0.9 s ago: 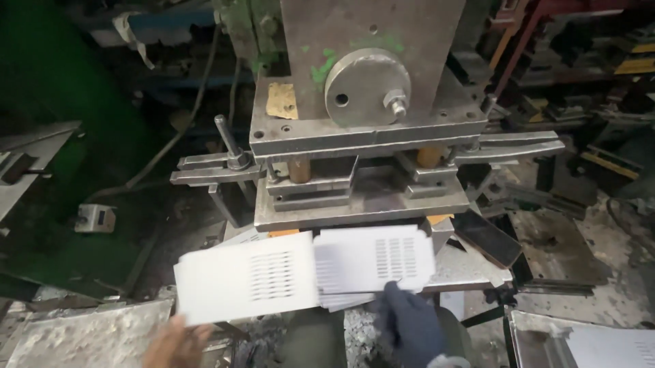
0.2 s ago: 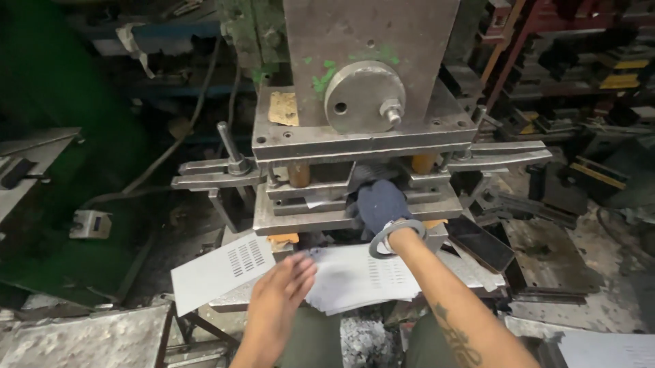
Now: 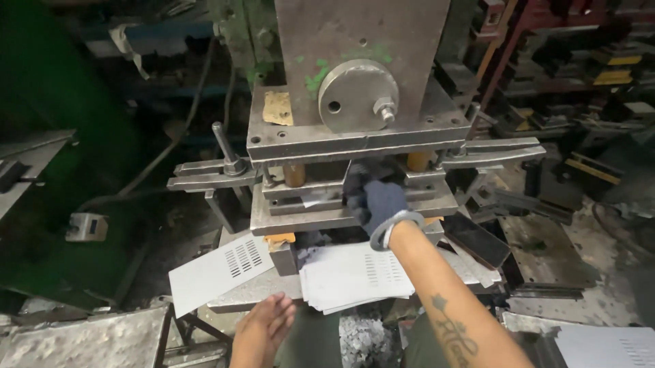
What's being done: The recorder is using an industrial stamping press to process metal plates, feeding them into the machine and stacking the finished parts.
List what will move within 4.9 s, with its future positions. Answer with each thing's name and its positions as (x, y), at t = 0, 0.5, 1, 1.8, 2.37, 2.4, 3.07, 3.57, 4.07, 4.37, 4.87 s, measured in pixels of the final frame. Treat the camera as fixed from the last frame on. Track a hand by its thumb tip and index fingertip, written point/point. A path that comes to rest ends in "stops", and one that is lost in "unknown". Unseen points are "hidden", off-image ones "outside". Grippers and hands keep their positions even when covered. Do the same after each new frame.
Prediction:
white slotted metal plate: (338, 196) (358, 198) hidden hidden hidden hidden (352, 204) (353, 240) (354, 276) stops
white slotted metal plate: (220, 272) (220, 272) (220, 272) (218, 279) (217, 279) (216, 279) (276, 259) (343, 237) hidden hidden hidden
left hand: (268, 299)/(281, 297) (240, 330)/(249, 330) (237, 343)/(247, 338) (160, 321)/(178, 322) (175, 313)/(183, 314) (174, 314)/(183, 314) unknown
right hand: (358, 189)/(354, 198) (365, 197)/(353, 204) (362, 192)/(368, 202) (364, 194)/(369, 206) (363, 197)/(368, 205) (363, 197)/(369, 205) (375, 210)/(365, 229) (371, 273)/(362, 286) (363, 198)/(366, 200) (366, 188)/(368, 197) (362, 195)/(355, 209)

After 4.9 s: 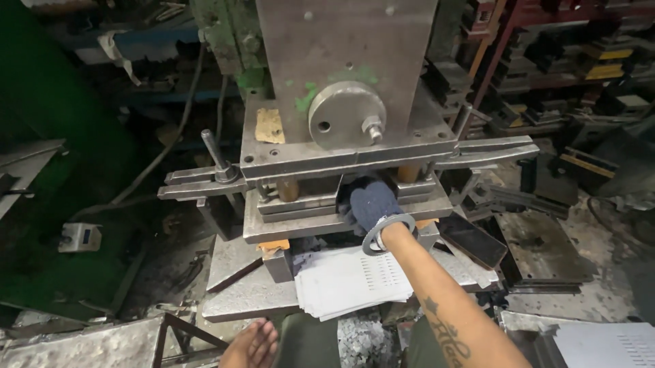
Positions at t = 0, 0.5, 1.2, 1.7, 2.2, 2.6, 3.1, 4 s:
stack of white slotted metal plates: (352, 283) (352, 283) (367, 279) (370, 301) (372, 291) (355, 258) (354, 251) (361, 253)
left hand: (251, 326)/(261, 324) (231, 337)/(240, 334) (364, 251)/(348, 253) (361, 287)/(338, 285) (367, 300)/(343, 277) (353, 286)/(328, 253) (349, 280)/(311, 239) (357, 288)/(318, 241)
right hand: (356, 197)/(349, 211) (367, 198)/(364, 204) (384, 316)/(373, 321) unknown

